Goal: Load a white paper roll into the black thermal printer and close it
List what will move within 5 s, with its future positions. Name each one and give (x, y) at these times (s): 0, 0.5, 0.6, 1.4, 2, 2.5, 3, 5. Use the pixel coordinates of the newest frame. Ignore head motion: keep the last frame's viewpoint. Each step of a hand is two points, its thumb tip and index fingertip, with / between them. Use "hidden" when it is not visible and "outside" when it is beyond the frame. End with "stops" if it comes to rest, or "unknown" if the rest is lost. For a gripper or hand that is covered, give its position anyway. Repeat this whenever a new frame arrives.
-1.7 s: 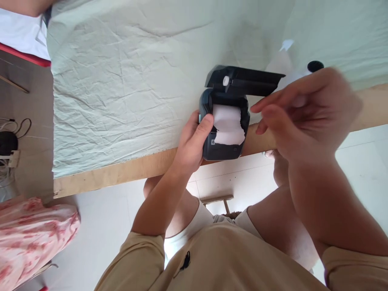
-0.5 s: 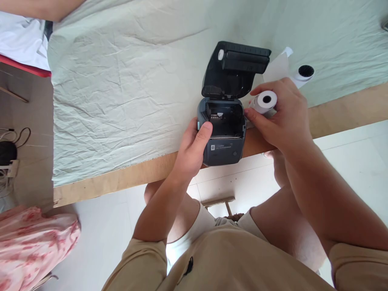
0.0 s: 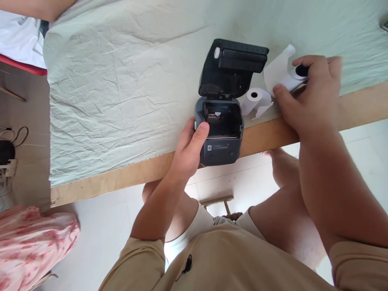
white paper roll with wide core: (293, 79) (286, 92) (284, 93) (248, 111) (219, 126) (222, 130) hidden (309, 78)
left hand: (206, 113)/(214, 122) (203, 114)/(212, 122) (201, 115)/(211, 123) (204, 115)/(213, 123) (199, 124)/(207, 114) (226, 145)/(208, 109) (218, 125)/(215, 117) (194, 120)/(213, 122)
right hand: (273, 94)/(290, 62) (270, 106)/(275, 76) (268, 107)/(272, 83) unknown

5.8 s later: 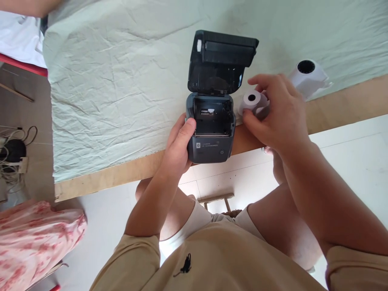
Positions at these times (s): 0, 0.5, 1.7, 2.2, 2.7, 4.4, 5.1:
white paper roll with narrow core: (251, 103) (234, 107) hidden hidden hidden (250, 100) (250, 100)
white paper roll with wide core: (301, 78) (301, 78) (301, 78) (301, 78) (301, 78) (301, 78) (285, 90)
left hand: (181, 116)/(204, 116) (189, 112)/(205, 117) (208, 129)/(200, 105) (185, 101)/(206, 103) (173, 99)/(196, 116) (180, 106)/(209, 118) (175, 103)/(205, 115)
right hand: (242, 110)/(241, 88) (231, 117)/(225, 90) (221, 126)/(219, 92) (221, 127)/(220, 92) (217, 130)/(226, 92) unknown

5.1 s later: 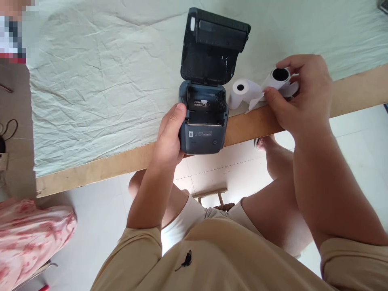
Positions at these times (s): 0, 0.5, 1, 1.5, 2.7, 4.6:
white paper roll with wide core: (275, 82) (214, 96) (211, 112) (206, 116) hidden hidden
left hand: (164, 91)/(197, 106) (187, 99)/(197, 115) (185, 100)/(197, 116) (208, 123)/(190, 91) (172, 94)/(192, 99) (173, 97)/(198, 110)
right hand: (262, 95)/(273, 65) (217, 102)/(212, 92) (224, 106)/(205, 108) (232, 104)/(228, 93) (207, 120)/(237, 132) unknown

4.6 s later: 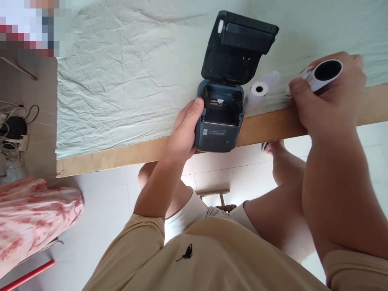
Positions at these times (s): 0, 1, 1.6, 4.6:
left hand: (191, 93)/(213, 108) (195, 92)/(210, 112) (194, 91)/(212, 109) (193, 90)/(208, 97)

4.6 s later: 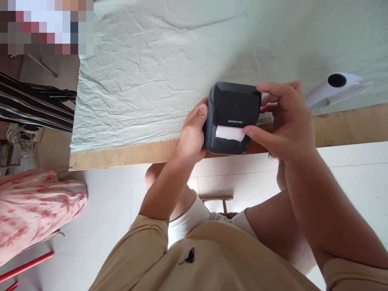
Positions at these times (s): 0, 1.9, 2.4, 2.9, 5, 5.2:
white paper roll with wide core: (326, 90) (326, 90) (297, 92) (268, 93) hidden hidden
left hand: (210, 95)/(223, 102) (214, 97)/(226, 103) (213, 91)/(228, 105) (221, 100)/(229, 106) (235, 113)/(227, 108) (237, 109)/(228, 110)
right hand: (243, 125)/(250, 93) (294, 95)/(341, 52) (284, 111)/(299, 83) (256, 109)/(270, 94) (248, 122)/(263, 143) (239, 124)/(264, 141)

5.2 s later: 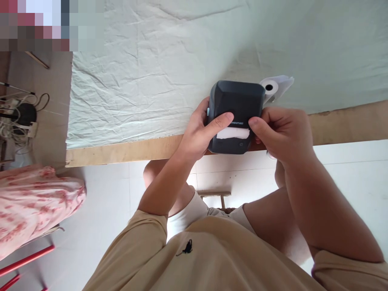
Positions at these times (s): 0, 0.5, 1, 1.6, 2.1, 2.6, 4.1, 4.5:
white paper roll with narrow core: (270, 89) (270, 89) (270, 89) (270, 89) (270, 89) (270, 89) (281, 107) (279, 99)
white paper roll with wide core: hidden hidden hidden (237, 113) (291, 93) (336, 76) (329, 82) (329, 82)
left hand: (238, 105)/(228, 107) (217, 91)/(231, 99) (205, 97)/(211, 116) (226, 98)/(229, 111) (223, 97)/(227, 112) (221, 93)/(226, 113) (225, 86)/(233, 111) (226, 81)/(232, 108)
right hand: (240, 121)/(263, 139) (242, 117)/(260, 135) (237, 130)/(268, 126) (252, 103)/(248, 111) unknown

